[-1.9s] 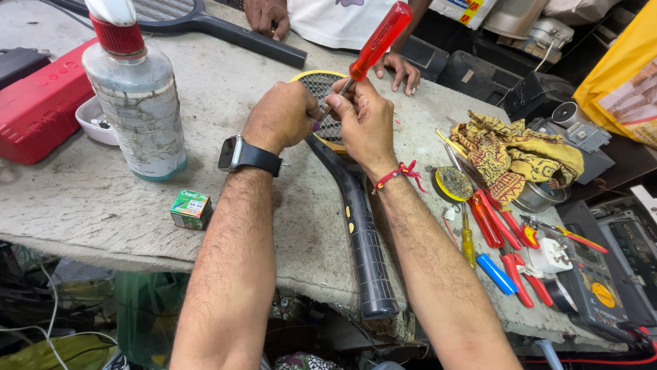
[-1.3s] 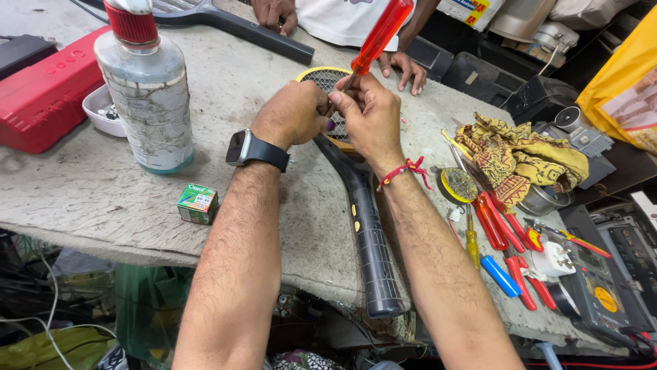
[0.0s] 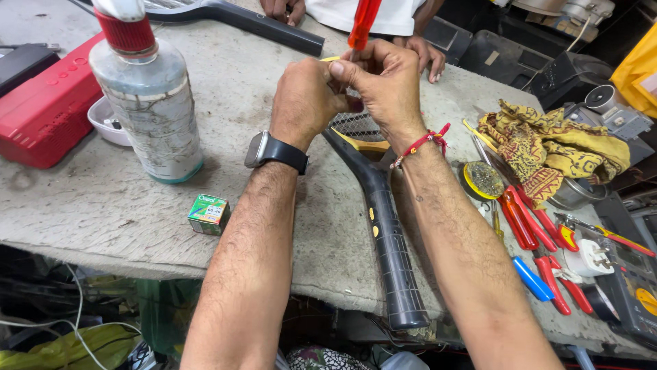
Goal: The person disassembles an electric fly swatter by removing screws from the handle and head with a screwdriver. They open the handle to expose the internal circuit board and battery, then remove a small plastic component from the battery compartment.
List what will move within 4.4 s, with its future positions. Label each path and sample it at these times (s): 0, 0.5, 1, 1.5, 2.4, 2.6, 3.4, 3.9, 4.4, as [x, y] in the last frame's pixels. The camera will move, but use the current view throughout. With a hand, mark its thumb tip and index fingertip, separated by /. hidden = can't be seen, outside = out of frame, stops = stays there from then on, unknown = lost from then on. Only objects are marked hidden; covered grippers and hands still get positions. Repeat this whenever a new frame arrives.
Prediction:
red-handled screwdriver: [357, 43] [355, 57] [353, 69] [415, 52] [480, 215] [457, 197] [578, 165] [444, 202] [444, 202]
yellow and black electric fly swatter: [370, 168] [370, 168] [370, 168] [370, 168] [370, 168] [380, 177] [389, 188] [389, 188] [385, 194]
black Y-shaped handle cover: [381, 211] [381, 211] [381, 211] [381, 211] [381, 211] [403, 219] [390, 217] [390, 217] [387, 222]
left hand: [358, 103]/[341, 88] [347, 107]/[333, 83] [329, 122]/[330, 87] [315, 133]/[310, 116] [409, 245]/[422, 210] [406, 286]/[422, 261] [428, 323]/[419, 241] [410, 331]/[374, 264] [394, 333]/[358, 269]
right hand: [337, 64]/[345, 55] [340, 86]/[343, 84] [352, 75]/[352, 70] [412, 59]/[418, 53] [450, 259]/[472, 238] [437, 257]/[446, 246] [515, 233]/[507, 207] [433, 297]/[447, 258] [399, 327]/[392, 299]

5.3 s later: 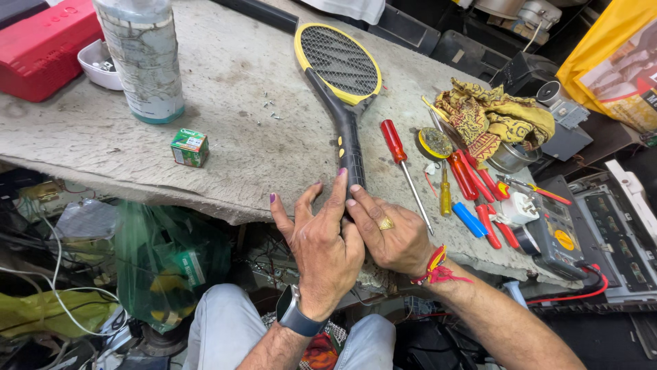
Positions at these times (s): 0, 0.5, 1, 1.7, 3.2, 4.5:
red-handled screwdriver: [400, 159] [400, 159] [400, 159] [404, 154] [434, 210] [444, 127]
yellow and black electric fly swatter: [345, 115] [350, 133] [351, 146] [360, 153] [354, 155] [354, 135]
black Y-shaped handle cover: [350, 144] [351, 168] [344, 189] [352, 195] [348, 196] [353, 153]
left hand: [349, 225]/[343, 167] [342, 271]/[319, 214] [323, 249]/[352, 244] [327, 249]/[349, 248] [328, 250]/[349, 252] [372, 180]/[374, 171]
right hand: [357, 220]/[354, 197] [361, 265]/[357, 248] [337, 307]/[320, 293] [409, 159]/[418, 162] [384, 218]/[392, 203] [519, 68]/[516, 49]

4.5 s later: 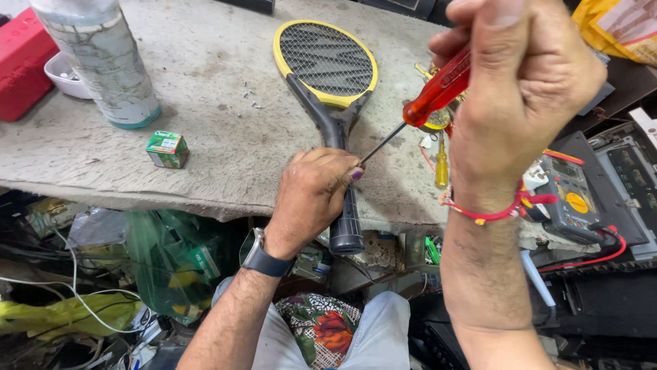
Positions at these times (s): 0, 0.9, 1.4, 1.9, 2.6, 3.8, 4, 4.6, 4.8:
red-handled screwdriver: [415, 114] [403, 100] [403, 97] [394, 92] [373, 80] [503, 72] [418, 124] [412, 128] [412, 128]
yellow and black electric fly swatter: [334, 123] [343, 118] [346, 116] [343, 111] [346, 114] [337, 120] [337, 120] [331, 125] [326, 128]
black Y-shaped handle cover: [336, 143] [346, 164] [349, 160] [347, 162] [349, 167] [339, 157] stops
left hand: [354, 172]/[357, 163] [361, 153]/[383, 139] [373, 156]/[365, 144] [375, 157]/[361, 142] [369, 156]/[348, 77] [288, 122]/[289, 107] [255, 103]/[248, 81] [318, 227]/[346, 239] [337, 228]/[369, 233]
right hand: [498, 32]/[499, 5] outside/[452, 22] [479, 38]/[439, 15] [378, 123]/[378, 109] [372, 129]/[370, 103] [468, 108]/[466, 93] [422, 139]/[429, 128] [321, 258]/[345, 196] [338, 241]/[365, 196]

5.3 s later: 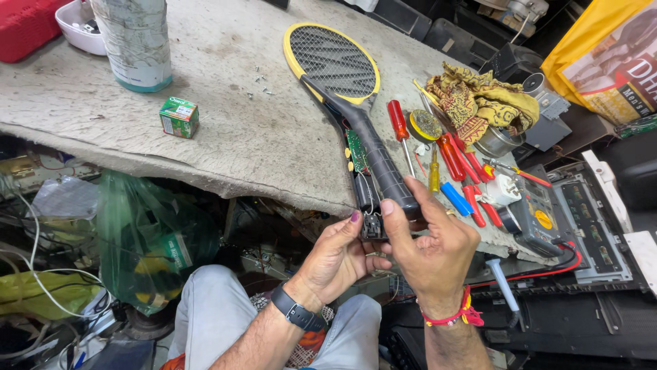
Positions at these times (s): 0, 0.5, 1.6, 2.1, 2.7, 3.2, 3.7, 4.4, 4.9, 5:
red-handled screwdriver: [402, 138] [402, 138] [402, 138] [402, 138] [402, 138] [420, 116] [419, 91] [423, 97] [425, 119] [430, 109]
yellow and black electric fly swatter: [343, 115] [352, 120] [357, 123] [359, 113] [362, 87] [362, 87] [353, 85] stops
black Y-shaped handle cover: [374, 146] [452, 78] [433, 56] stops
small black plastic component: [372, 225] [367, 228] [370, 229] [354, 213] [361, 176] [361, 176] [356, 178] stops
left hand: [353, 211]/[381, 218] [351, 217]/[384, 219] [337, 220]/[359, 227] [345, 224]/[352, 217] [361, 190]/[333, 195] [346, 169]/[337, 159] [362, 156]/[368, 143] [362, 160]/[371, 147] [365, 161]/[367, 150] [370, 157]/[373, 144]
right hand: [387, 204]/[409, 176] [443, 144]/[468, 129] [363, 247]/[398, 210] [355, 236]/[374, 205] [421, 109]/[427, 103] [412, 92]/[430, 62] [444, 67]/[487, 20] [462, 69]/[492, 37] [512, 71]/[499, 42] [511, 66]/[486, 36]

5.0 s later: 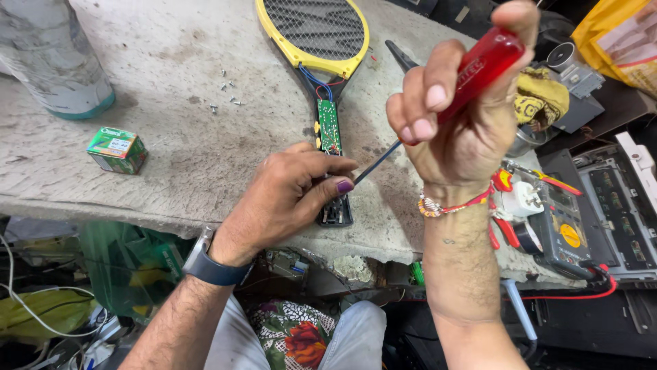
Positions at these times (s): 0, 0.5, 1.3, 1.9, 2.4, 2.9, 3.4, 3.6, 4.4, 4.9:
red-handled screwdriver: [419, 127] [400, 119] [405, 122] [384, 110] [391, 113] [396, 107] [439, 82] [458, 71] [424, 73] [388, 97]
left hand: [344, 186]/[349, 168] [357, 189]/[348, 173] [355, 183]/[337, 118] [356, 189]/[339, 110] [355, 186]/[339, 109] [358, 186]/[333, 107] [334, 201]/[337, 184] [323, 225]/[329, 212] [263, 133]/[257, 130] [318, 172]/[319, 158]
right hand: [532, 75]/[495, 29] [357, 173]/[345, 111] [375, 165]/[354, 110] [370, 163]/[353, 132] [368, 168]/[359, 146] [361, 169]/[344, 132] [383, 143]/[382, 113] [394, 127]/[395, 98] [377, 130]/[379, 109] [354, 151]/[355, 131]

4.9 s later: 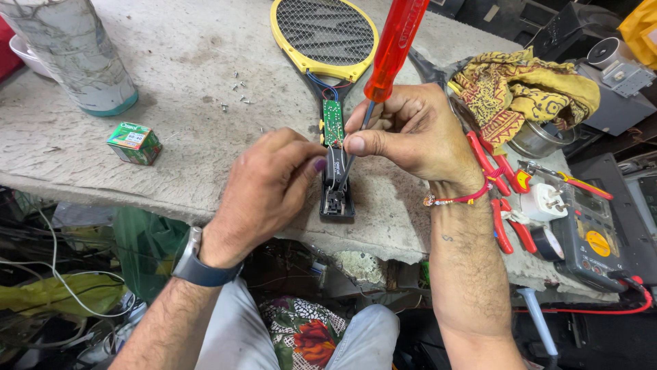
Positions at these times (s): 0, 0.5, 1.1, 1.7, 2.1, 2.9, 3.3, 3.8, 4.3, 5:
red-handled screwdriver: [378, 91] [376, 94] [376, 90] [375, 92] [383, 108] [404, 106] [407, 111] [399, 101] [462, 93] [424, 47]
yellow and black electric fly swatter: [330, 95] [328, 94] [324, 96] [317, 96] [316, 94] [317, 93] [306, 96] [313, 95] [310, 98] [318, 101]
small black plastic component: [335, 201] [334, 202] [333, 201] [330, 201] [329, 202] [334, 201] [321, 200] [326, 198] [328, 197] [304, 159]
left hand: [317, 164]/[319, 152] [337, 187]/[339, 176] [333, 188]/[335, 182] [330, 189]/[328, 183] [334, 191]/[330, 185] [335, 192]/[334, 184] [317, 182]/[324, 173] [322, 186]/[327, 178] [330, 199]/[330, 180] [310, 170]/[309, 148]
right hand: [351, 144]/[353, 126] [349, 147]/[352, 127] [348, 144]/[352, 124] [348, 145]/[354, 125] [350, 160]/[356, 141] [362, 158]/[363, 131] [358, 165]/[360, 142] [366, 163]/[365, 130] [399, 145]/[404, 119] [366, 94]/[370, 76]

